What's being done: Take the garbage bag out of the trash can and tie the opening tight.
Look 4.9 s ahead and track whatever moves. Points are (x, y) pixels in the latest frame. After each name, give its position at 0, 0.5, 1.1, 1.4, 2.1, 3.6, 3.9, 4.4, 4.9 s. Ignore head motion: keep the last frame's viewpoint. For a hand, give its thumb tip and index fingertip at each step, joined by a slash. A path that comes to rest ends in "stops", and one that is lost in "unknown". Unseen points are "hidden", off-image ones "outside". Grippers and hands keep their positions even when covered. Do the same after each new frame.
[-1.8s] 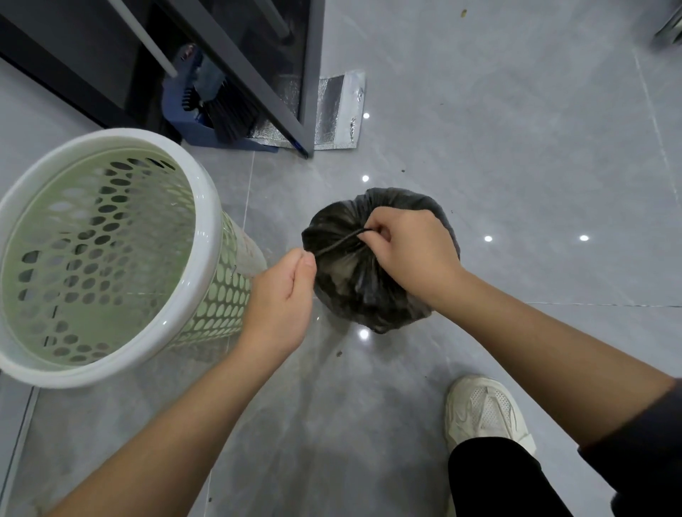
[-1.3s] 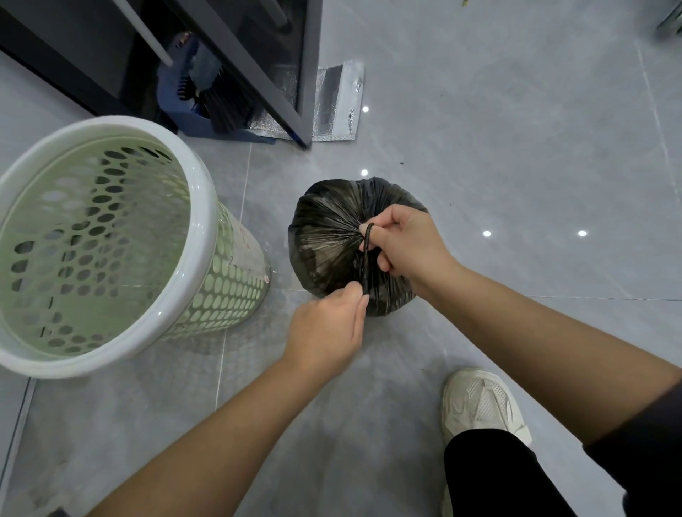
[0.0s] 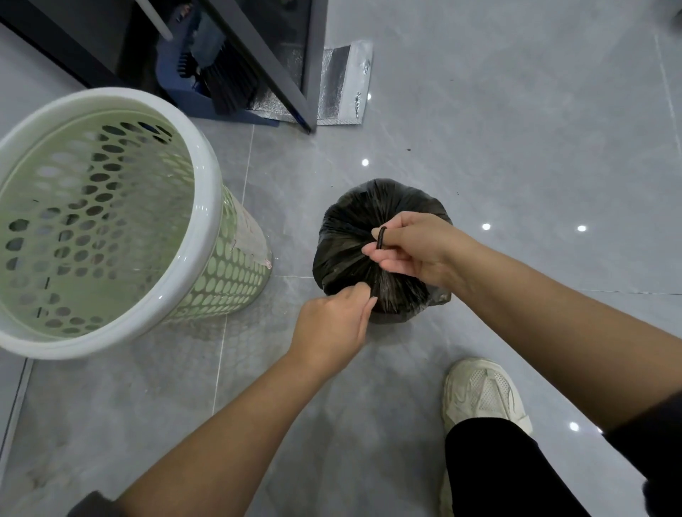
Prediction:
black garbage bag: (378, 248) (395, 269) (399, 281) (404, 280) (417, 312) (424, 296) (421, 301) (430, 286) (430, 292)
left hand: (369, 297)/(355, 312) (344, 271)/(342, 291) (415, 241)/(425, 226) (400, 245)/(402, 241) (414, 260)/(416, 250) (397, 262)/(427, 230) (401, 259)/(387, 265) (413, 267)/(411, 226) (394, 262)/(385, 270)
right hand: (376, 235)/(380, 235) (405, 259)/(400, 259) (414, 271)/(411, 280) (415, 267)/(411, 270) (415, 282)/(420, 281) (418, 267)/(429, 265) (417, 266)/(423, 262) (424, 258)/(416, 252) (412, 269)/(404, 261)

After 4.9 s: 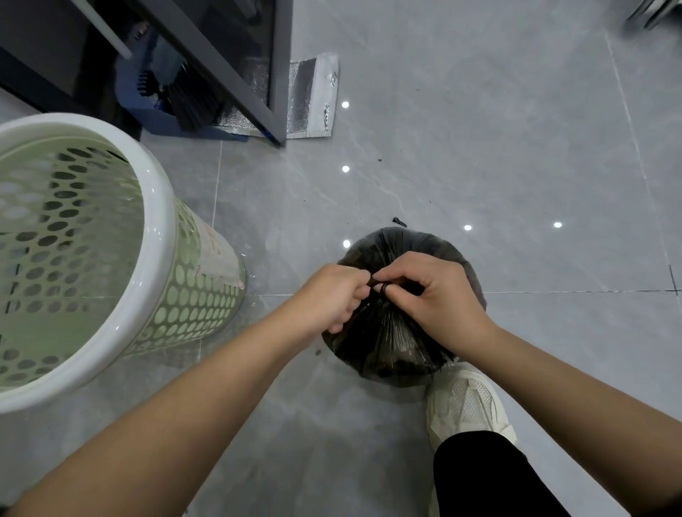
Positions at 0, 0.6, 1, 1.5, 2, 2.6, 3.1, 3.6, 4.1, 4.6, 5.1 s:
black garbage bag: (402, 309) (401, 317) (403, 295) (392, 288) (394, 293) (393, 301) (389, 298) (389, 300) (391, 298) (452, 300) outside
left hand: (365, 279)/(354, 290) (380, 270)/(368, 285) (375, 272)/(367, 284) (393, 277)/(394, 274) (384, 275)/(391, 273) (382, 272)/(388, 275) (388, 268)/(388, 264) (365, 268)/(374, 267) (370, 301)/(370, 271) (427, 263)/(431, 260) outside
right hand: (383, 285)/(374, 278) (393, 277)/(382, 275) (396, 275)/(386, 272) (400, 265)/(397, 265) (397, 268)/(394, 266) (392, 281)/(391, 280) (395, 266)/(390, 269) (390, 283)/(404, 270) (407, 294)/(398, 278) (476, 280)/(475, 280) outside

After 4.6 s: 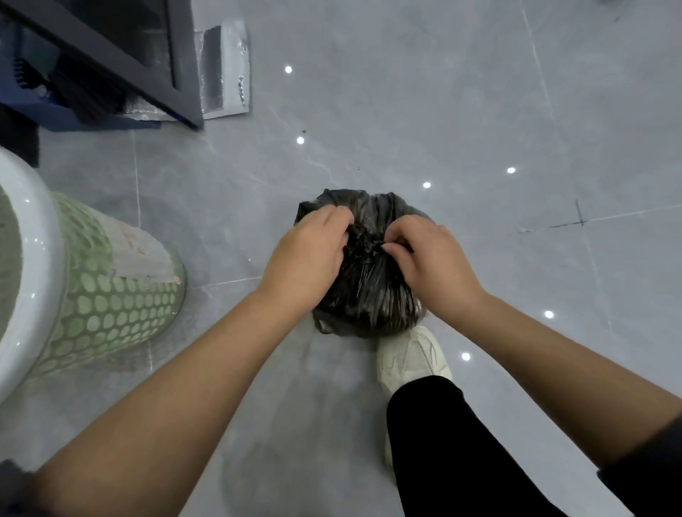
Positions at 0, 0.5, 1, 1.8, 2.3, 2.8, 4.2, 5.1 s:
black garbage bag: (368, 264) outside hidden hidden hidden hidden hidden outside
left hand: (338, 233)/(343, 229) outside unknown
right hand: (386, 242)/(386, 242) outside unknown

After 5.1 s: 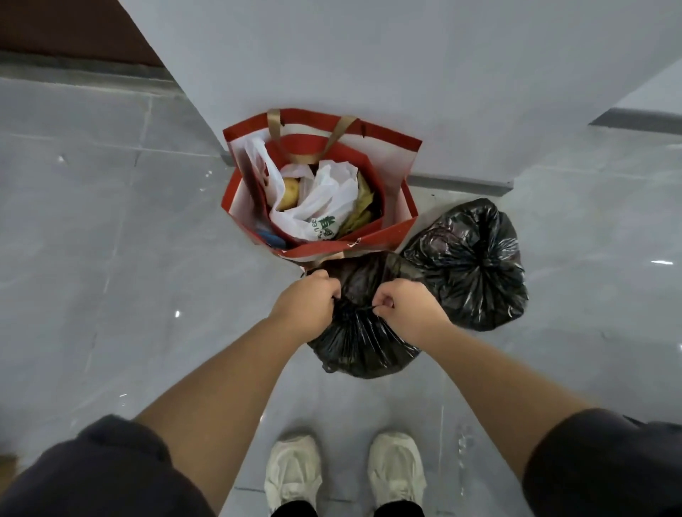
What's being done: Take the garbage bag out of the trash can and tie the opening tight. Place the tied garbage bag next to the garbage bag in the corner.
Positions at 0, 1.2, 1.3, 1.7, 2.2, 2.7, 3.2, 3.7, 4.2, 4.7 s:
black garbage bag: (362, 317) (345, 302) (345, 302) (345, 302) (345, 302) (345, 302) (345, 302) hidden hidden hidden
left hand: (326, 296)/(336, 294) (306, 412)/(311, 342) (271, 505)/(277, 385) unknown
right hand: (378, 307)/(374, 310) (382, 417)/(368, 346) (378, 510)/(359, 399) unknown

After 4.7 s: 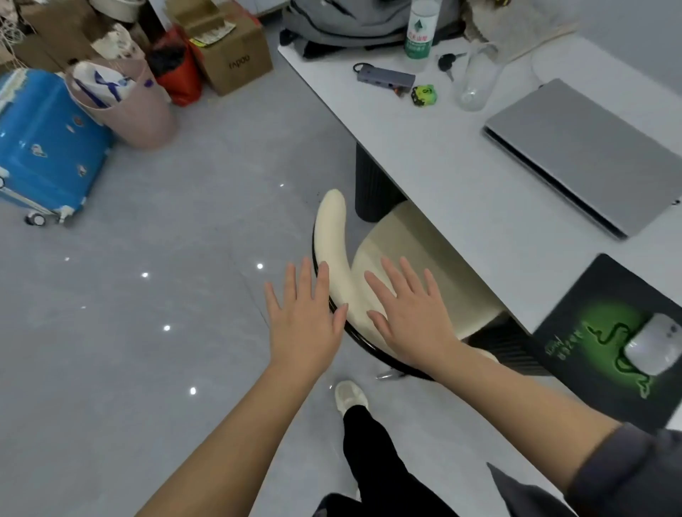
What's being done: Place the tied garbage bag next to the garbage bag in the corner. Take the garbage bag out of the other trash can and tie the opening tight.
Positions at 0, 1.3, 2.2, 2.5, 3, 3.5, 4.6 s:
black garbage bag with paper waste: hidden outside outside outside outside (678, 431) (664, 430)
left hand: (341, 303)/(319, 268) outside outside outside/(654, 465) (675, 450)/(668, 458) (642, 436)/(643, 438) (659, 442)/(649, 439)
right hand: (373, 313)/(375, 277) outside outside outside outside/(674, 417) outside/(680, 414) outside

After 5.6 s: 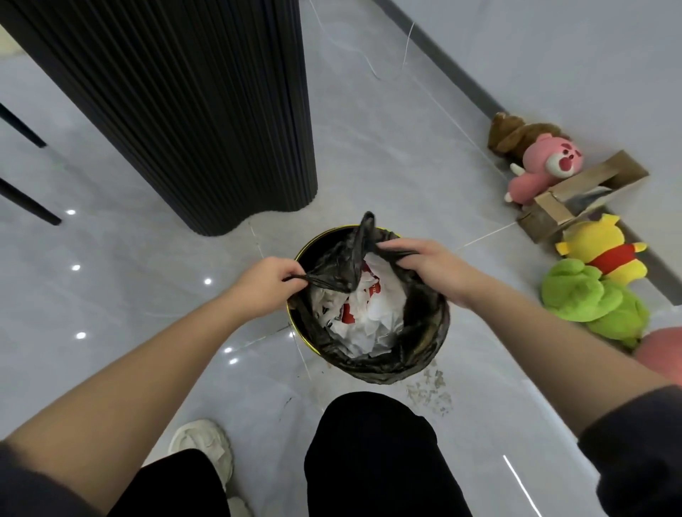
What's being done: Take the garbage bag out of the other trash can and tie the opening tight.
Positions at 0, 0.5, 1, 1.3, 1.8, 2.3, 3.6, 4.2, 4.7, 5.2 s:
black garbage bag with paper waste: (370, 307) (345, 299) (348, 294) (385, 277) (399, 234) (242, 210) (233, 318) (219, 327) (206, 344) (211, 336)
black trash can with gold rim: (364, 301) (364, 301) (365, 293) (390, 286) stops
left hand: (303, 279)/(306, 287) (311, 262)/(318, 259) (300, 293)/(295, 291) (330, 286)/(323, 284) (343, 287)/(347, 272) (229, 221)/(225, 199) (192, 314)/(212, 319) (227, 305)/(229, 289) (240, 307)/(253, 307) (218, 284)/(231, 290)
right hand: (400, 266)/(374, 251) (315, 293)/(327, 300) (336, 269)/(333, 283) (382, 235)/(367, 241) (402, 140)/(386, 150) (264, 85)/(245, 101) (269, 275)/(263, 290) (247, 300)/(248, 301) (250, 298)/(244, 296) (240, 303)/(239, 309)

